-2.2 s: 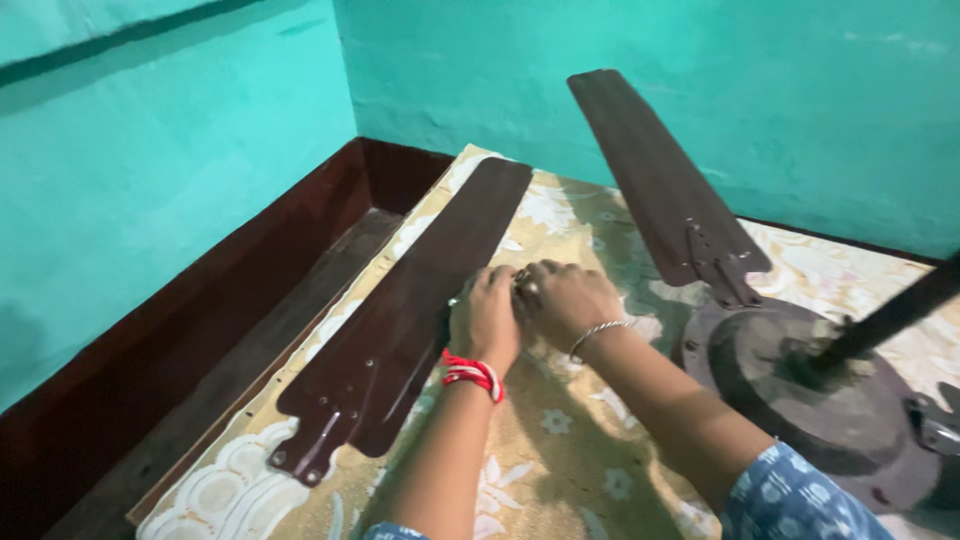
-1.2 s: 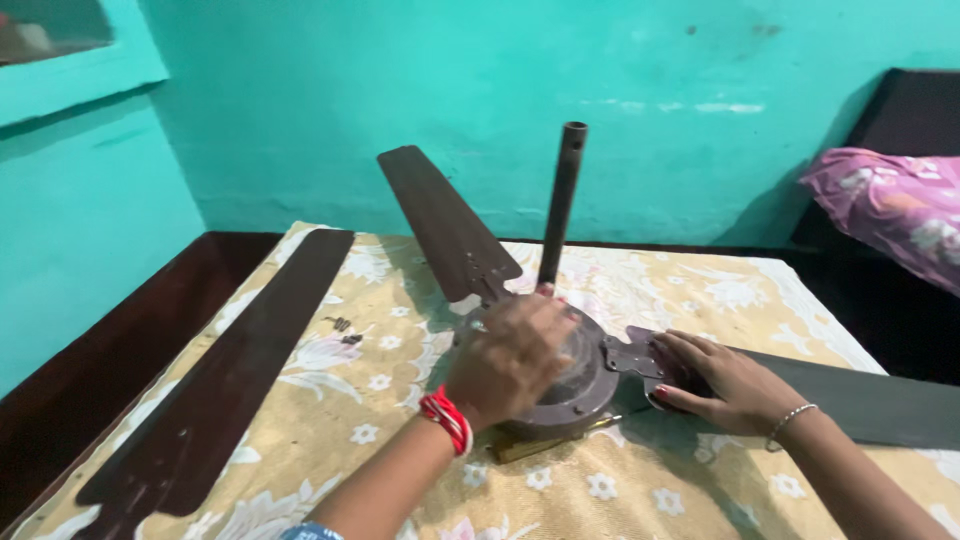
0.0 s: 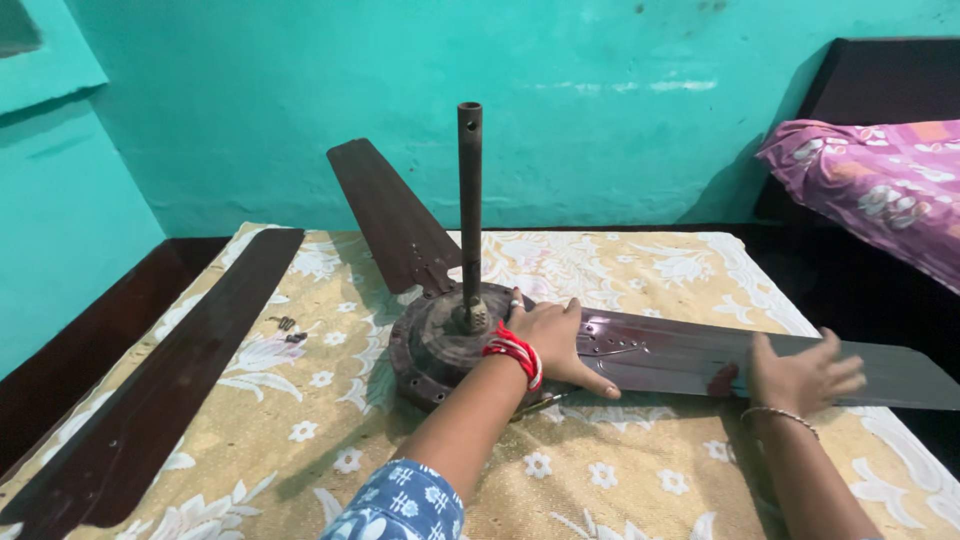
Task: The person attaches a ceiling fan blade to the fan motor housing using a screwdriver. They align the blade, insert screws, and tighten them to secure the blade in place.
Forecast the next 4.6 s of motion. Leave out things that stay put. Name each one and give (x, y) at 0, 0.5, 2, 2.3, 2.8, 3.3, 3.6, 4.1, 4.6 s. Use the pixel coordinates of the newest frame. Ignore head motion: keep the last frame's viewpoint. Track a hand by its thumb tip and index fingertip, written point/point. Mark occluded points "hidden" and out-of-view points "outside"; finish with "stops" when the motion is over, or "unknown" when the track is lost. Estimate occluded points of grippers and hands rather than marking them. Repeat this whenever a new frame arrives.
dark brown fan blade: (742, 363) (743, 343) (662, 203) (624, 125) (505, 55) (355, 129) (292, 186) (259, 267) (222, 341)
left hand: (611, 404)/(567, 303) (599, 386)/(570, 280) (598, 210)/(589, 230) (556, 125)/(551, 152) (412, 74)/(415, 102) (225, 139)/(234, 179) (155, 194)/(148, 244) (125, 275)/(119, 311) (101, 353)/(93, 344)
right hand: (756, 341)/(833, 335) (770, 337)/(881, 370) (672, 204)/(670, 205) (648, 104)/(641, 113) (506, 42)/(501, 49) (303, 105)/(314, 113) (227, 165)/(237, 169) (195, 259)/(214, 260) (179, 377)/(197, 355)

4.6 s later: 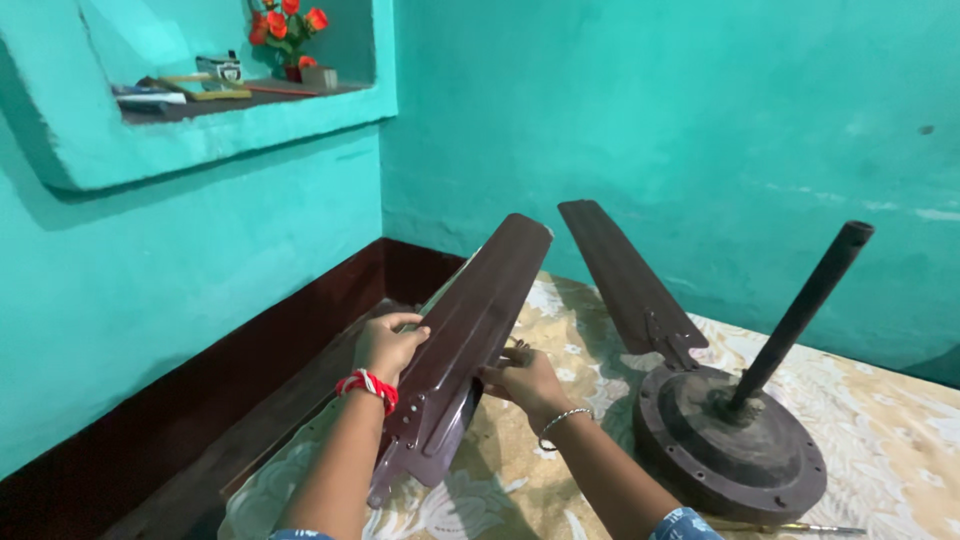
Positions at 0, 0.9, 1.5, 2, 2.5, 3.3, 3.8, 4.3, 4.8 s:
dark brown fan blade: (465, 345) (454, 356) (420, 363) stops
fan motor housing with downrod: (730, 435) (730, 435) (730, 435) (739, 456) (756, 441) (751, 431) (760, 442) (745, 447) (758, 457)
dark brown fan blade: (630, 280) (630, 280) (630, 280) (640, 286) (664, 275) (671, 274) (685, 280) (676, 281) (691, 290)
left hand: (428, 331)/(421, 322) (418, 357)/(406, 345) (527, 346)/(519, 339) (679, 376)/(655, 352) (691, 374)/(677, 348) (660, 369)/(636, 333) (672, 376)/(644, 340) (676, 375)/(647, 331) (683, 383)/(652, 343)
right hand: (484, 372)/(490, 357) (475, 393)/(475, 375) (654, 400)/(651, 387) (844, 436)/(843, 421) (806, 422)/(778, 410) (789, 400)/(753, 422) (736, 383)/(713, 388) (727, 391)/(704, 388) (765, 375)/(763, 385)

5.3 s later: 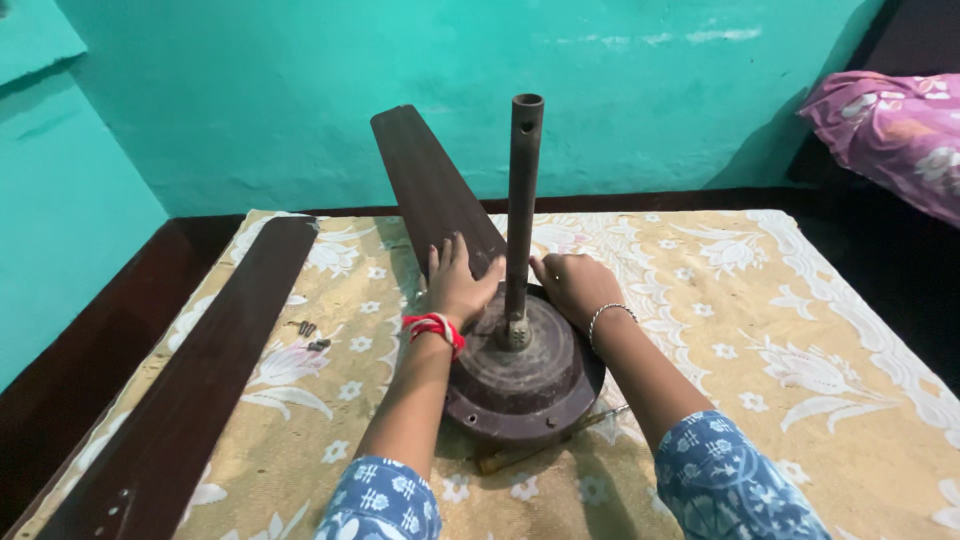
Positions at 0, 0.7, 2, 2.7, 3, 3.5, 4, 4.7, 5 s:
fan motor housing with downrod: (518, 368) (505, 359) (490, 351) (486, 334) (486, 337) (486, 337) (461, 337) (469, 333) (457, 328)
dark brown fan blade: (432, 192) (419, 180) (440, 200) (535, 176) (539, 174) (547, 204) (648, 210) (667, 249) (686, 254)
left hand: (506, 261)/(456, 229) (470, 266)/(425, 262) (514, 268)/(495, 240) (487, 268)/(475, 227) (495, 279)/(471, 254) (492, 275)/(460, 248) (473, 283)/(473, 269) (482, 258)/(480, 260) (475, 271)/(478, 270)
right hand: (532, 261)/(552, 281) (460, 256)/(471, 224) (484, 257)/(495, 263) (522, 238)/(525, 252) (526, 242)/(526, 248) (537, 253)/(532, 257) (587, 261)/(581, 268) (624, 271)/(629, 274) (650, 259)/(695, 221)

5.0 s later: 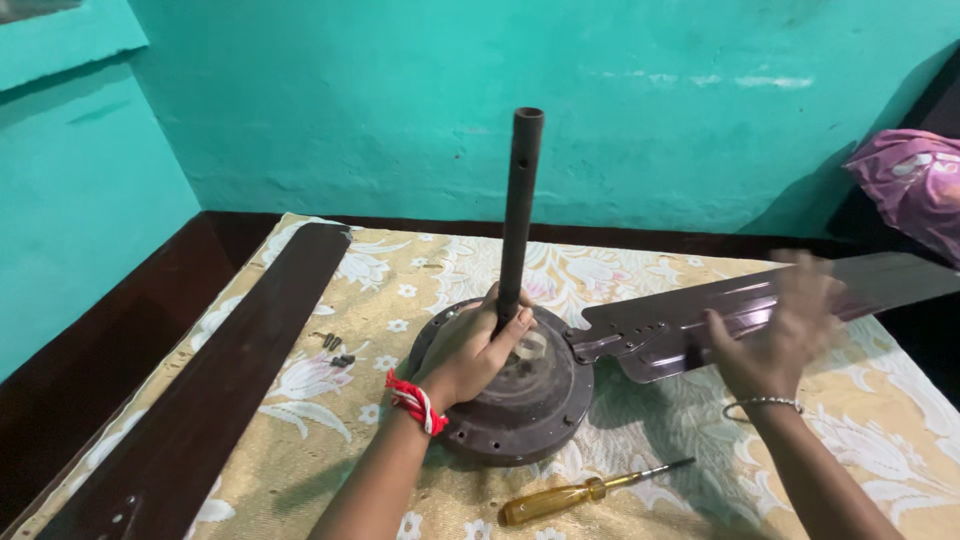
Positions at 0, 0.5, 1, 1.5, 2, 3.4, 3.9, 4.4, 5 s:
dark brown fan blade: (750, 312) (768, 294) (773, 305) (809, 374) (816, 397) (786, 398) (801, 392) (820, 394) (832, 389)
yellow-handled screwdriver: (586, 490) (586, 490) (586, 490) (586, 490) (586, 490) (614, 482) (598, 468) (520, 356) (587, 325)
left hand: (525, 315)/(525, 312) (524, 316)/(522, 318) (524, 309)/(521, 306) (521, 311)/(517, 322) (512, 308)/(512, 311) (626, 478)/(599, 472) (572, 486)/(598, 471) (555, 367)/(571, 343) (594, 339)/(601, 291)
right hand: (709, 312)/(763, 277) (582, 339)/(582, 317) (606, 409)/(582, 323) (628, 441)/(597, 339) (623, 442)/(596, 342) (606, 398)/(589, 342) (623, 367)/(602, 339) (619, 365)/(602, 341) (599, 369)/(587, 350)

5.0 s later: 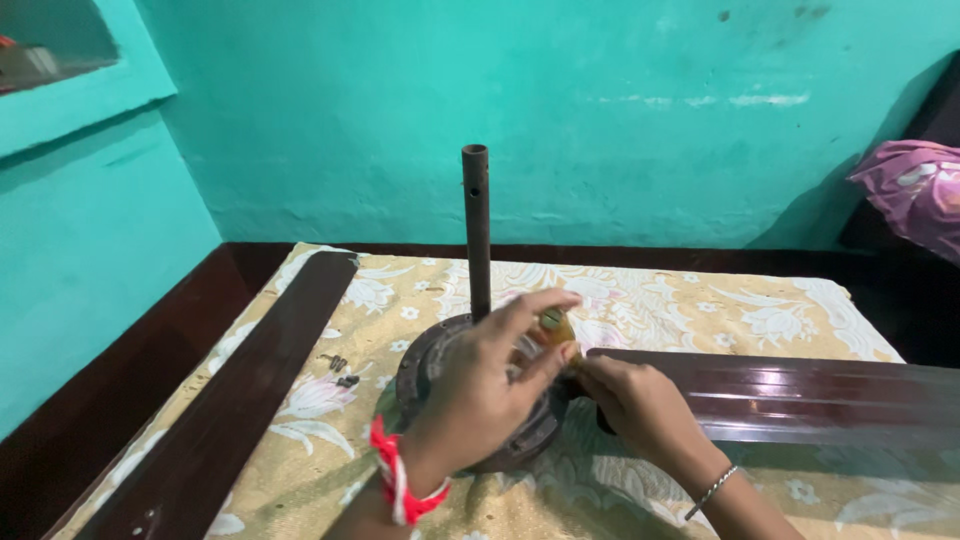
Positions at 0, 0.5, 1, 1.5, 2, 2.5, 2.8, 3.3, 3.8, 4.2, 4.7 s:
dark brown fan blade: (787, 399) (787, 398) (786, 394) (785, 407) (771, 403) (771, 403) (769, 410) (794, 423) (793, 418) (795, 420) (785, 418)
yellow-handled screwdriver: (562, 342) (561, 274) (568, 265) (577, 266) (536, 256) (557, 260) (546, 255) (577, 271) (577, 274) (573, 274) (567, 275)
left hand: (569, 354)/(574, 309) (586, 268)/(573, 213) (572, 273)/(572, 192) (579, 275)/(584, 197) (556, 261)/(532, 174) (571, 277)/(558, 197) (563, 263)/(545, 180) (585, 284)/(579, 198) (585, 287)/(580, 202) (585, 286)/(573, 202) (583, 285)/(567, 200)
right hand: (588, 386)/(577, 368) (580, 392)/(581, 353) (573, 407)/(590, 360) (590, 415)/(592, 403) (619, 299)/(638, 312) (603, 307)/(610, 283) (602, 454)/(585, 364) (592, 419)/(590, 377) stops

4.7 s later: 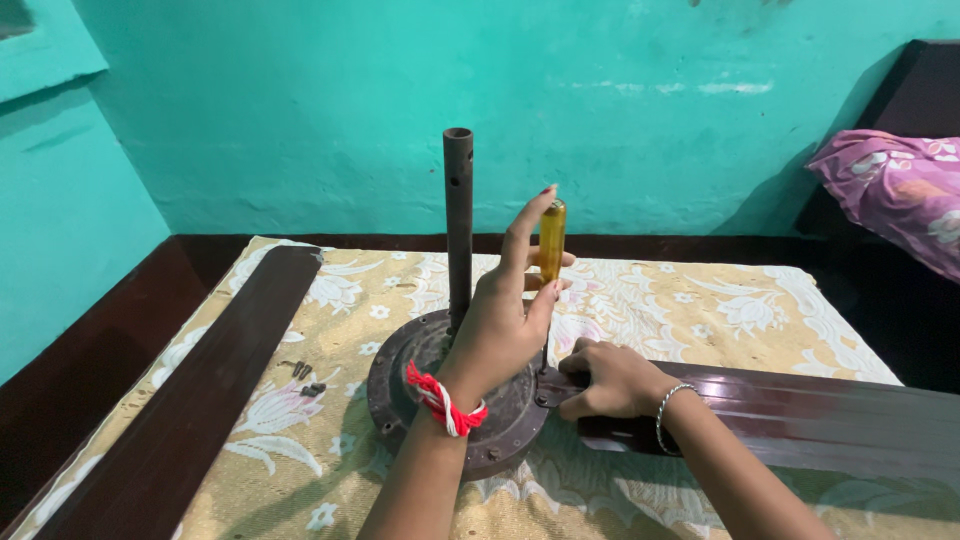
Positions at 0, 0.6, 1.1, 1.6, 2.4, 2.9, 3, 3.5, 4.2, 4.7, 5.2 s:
dark brown fan blade: (773, 417) (779, 424) (775, 419) (762, 418) stops
yellow-handled screwdriver: (549, 272) (568, 278) (561, 270) (553, 259) (557, 272) (547, 261) (546, 258) (549, 261) (553, 265) (568, 267) (570, 271)
left hand: (565, 281)/(550, 191) (590, 275)/(583, 208) (583, 260)/(576, 193) (583, 248)/(569, 183) (584, 266)/(574, 186) (559, 258)/(553, 185) (562, 256)/(547, 179) (573, 258)/(555, 183) (582, 262)/(570, 190) (592, 269)/(584, 192) (597, 273)/(592, 203)
right hand: (570, 413)/(571, 366) (582, 395)/(603, 345) (564, 363)/(585, 374) (566, 358)/(584, 366) (563, 360)/(582, 369) (563, 356)/(583, 368) (562, 354)/(586, 367) (562, 352)/(584, 368) stops

